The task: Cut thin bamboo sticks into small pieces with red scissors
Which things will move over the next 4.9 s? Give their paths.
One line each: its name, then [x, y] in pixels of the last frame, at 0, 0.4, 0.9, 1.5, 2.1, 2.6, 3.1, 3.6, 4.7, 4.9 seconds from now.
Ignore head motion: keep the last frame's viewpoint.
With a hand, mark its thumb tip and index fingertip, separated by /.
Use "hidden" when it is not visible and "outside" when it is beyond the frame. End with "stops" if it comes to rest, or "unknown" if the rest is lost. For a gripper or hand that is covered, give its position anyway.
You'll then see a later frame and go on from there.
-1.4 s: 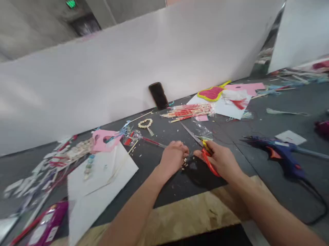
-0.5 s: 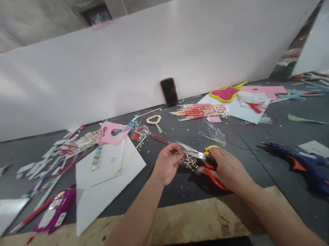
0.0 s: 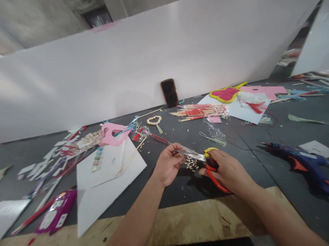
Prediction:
red and yellow handled scissors: [204, 159] [203, 159] [212, 153] [215, 151] [214, 151] [205, 158] [204, 159] [204, 159] [215, 151] [214, 151]
left hand: [186, 154]/[182, 149] [186, 154]/[179, 147] [188, 156]/[185, 153] [188, 156]/[194, 156] [197, 161]/[199, 164] [186, 150]/[182, 151] [185, 152]/[179, 146] [184, 152]/[174, 142] [185, 157]/[191, 157] [188, 158]/[193, 161]
right hand: [202, 167]/[207, 160] [202, 166]/[207, 161] [206, 158]/[217, 160] [208, 155]/[223, 161] [208, 155]/[220, 160] [203, 167]/[211, 162] [202, 167]/[208, 160] [204, 166]/[210, 161] [208, 156]/[222, 161] [208, 157]/[220, 160]

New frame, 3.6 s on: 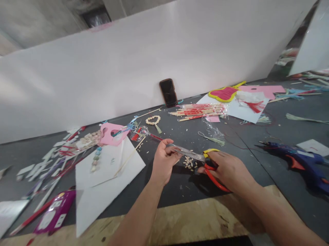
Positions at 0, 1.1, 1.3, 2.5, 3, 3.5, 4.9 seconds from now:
red and yellow handled scissors: [203, 159] [213, 150] [212, 151] [201, 158] [202, 159] [203, 158] [204, 155]
left hand: [182, 151]/[172, 142] [184, 156]/[189, 156] [187, 157]/[191, 160] [183, 153]/[176, 144] [184, 154]/[176, 144] [182, 151]/[173, 144] [185, 151]/[179, 147]
right hand: [202, 165]/[208, 161] [206, 155]/[220, 160] [206, 157]/[218, 160] [201, 168]/[205, 159] [200, 167]/[204, 158] [202, 162]/[210, 164] [201, 166]/[207, 157]

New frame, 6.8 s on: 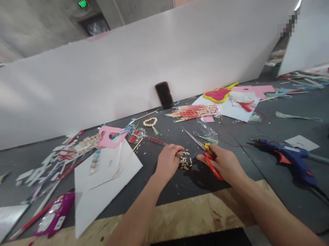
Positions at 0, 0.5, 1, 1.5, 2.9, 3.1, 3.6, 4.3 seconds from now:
red and yellow handled scissors: [205, 148] [205, 150] [201, 152] [196, 156] [208, 147] [206, 148] [204, 150] [197, 153]
left hand: [180, 151]/[185, 151] [185, 153]/[187, 156] [180, 151]/[179, 151] [176, 151]/[168, 143] [179, 157]/[182, 157] [175, 156]/[181, 154] [178, 152]/[182, 153] [174, 148]/[173, 148]
right hand: [198, 154]/[212, 158] [199, 154]/[212, 158] [196, 159]/[208, 160] [194, 164]/[200, 158] [199, 151]/[213, 156] [198, 152]/[214, 157] [197, 154]/[211, 158] [194, 162]/[201, 155]

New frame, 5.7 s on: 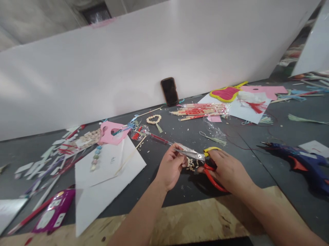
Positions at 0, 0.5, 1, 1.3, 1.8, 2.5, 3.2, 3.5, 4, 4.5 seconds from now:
red and yellow handled scissors: [202, 158] [203, 159] [216, 148] [215, 150] [214, 151] [213, 152] [202, 157] [202, 157] [204, 158] [223, 146]
left hand: [188, 151]/[182, 152] [186, 149]/[184, 153] [185, 154]/[187, 155] [182, 158]/[189, 159] [190, 165]/[194, 167] [190, 166]/[191, 168] [181, 151]/[181, 151] [180, 150]/[182, 152] [182, 150]/[183, 153] [185, 160]/[190, 162]
right hand: [204, 165]/[207, 160] [204, 164]/[210, 162] [208, 154]/[221, 159] [208, 154]/[223, 160] [207, 156]/[221, 161] [206, 156]/[220, 160] [200, 168]/[207, 159] [201, 167]/[207, 159] [208, 163]/[209, 159] [214, 150]/[219, 152]

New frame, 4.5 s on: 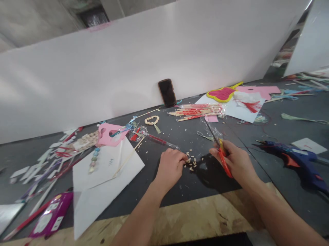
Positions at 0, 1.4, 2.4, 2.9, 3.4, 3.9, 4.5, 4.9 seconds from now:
red and yellow handled scissors: [219, 145] [215, 147] [241, 133] [232, 135] [226, 140] [223, 139] [220, 141] [201, 154]
thin bamboo stick: hidden [172, 169] [172, 169] [172, 169] hidden hidden [169, 165] [169, 160]
left hand: [183, 160]/[187, 162] [172, 154]/[176, 153] [185, 157]/[188, 153] [200, 158]/[207, 158] [201, 158]/[200, 159] [178, 156]/[183, 158] [168, 163]/[169, 167] [172, 160]/[177, 152]
right hand: [210, 149]/[216, 150] [206, 151]/[220, 157] [230, 136]/[229, 138] [223, 138]/[226, 141] [218, 141]/[225, 147] [215, 142]/[220, 147] [212, 146]/[218, 147] [199, 162]/[203, 153]

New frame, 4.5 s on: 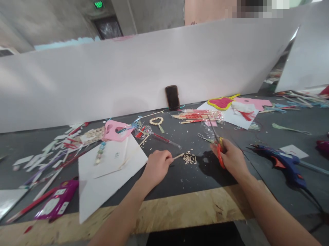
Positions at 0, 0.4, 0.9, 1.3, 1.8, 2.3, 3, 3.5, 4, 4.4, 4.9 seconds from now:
red and yellow handled scissors: [218, 142] [201, 152] [195, 159] [195, 160] [196, 160] [195, 160] [196, 161] [196, 161] [196, 160] [198, 156] [195, 160]
thin bamboo stick: [174, 159] [176, 152] [175, 154] [176, 155] [176, 155] [175, 155] [176, 155] [177, 155] [176, 155] [177, 153] [177, 155]
left hand: [171, 158]/[172, 162] [177, 154]/[181, 148] [176, 154]/[178, 160] [177, 155]/[179, 162] [176, 156]/[178, 164] [177, 156]/[179, 160] [177, 157]/[179, 161] [177, 156]/[179, 162] [177, 157]/[179, 164] [177, 155]/[181, 155] [178, 157]/[181, 159]
right hand: [211, 145]/[216, 148] [199, 159]/[203, 151] [194, 167]/[199, 159] [194, 167]/[199, 161] [196, 165]/[203, 164] [194, 168]/[199, 159] [195, 168]/[202, 164] [196, 167]/[202, 163] [196, 165]/[203, 163] [198, 163]/[204, 160] [195, 169]/[198, 158]

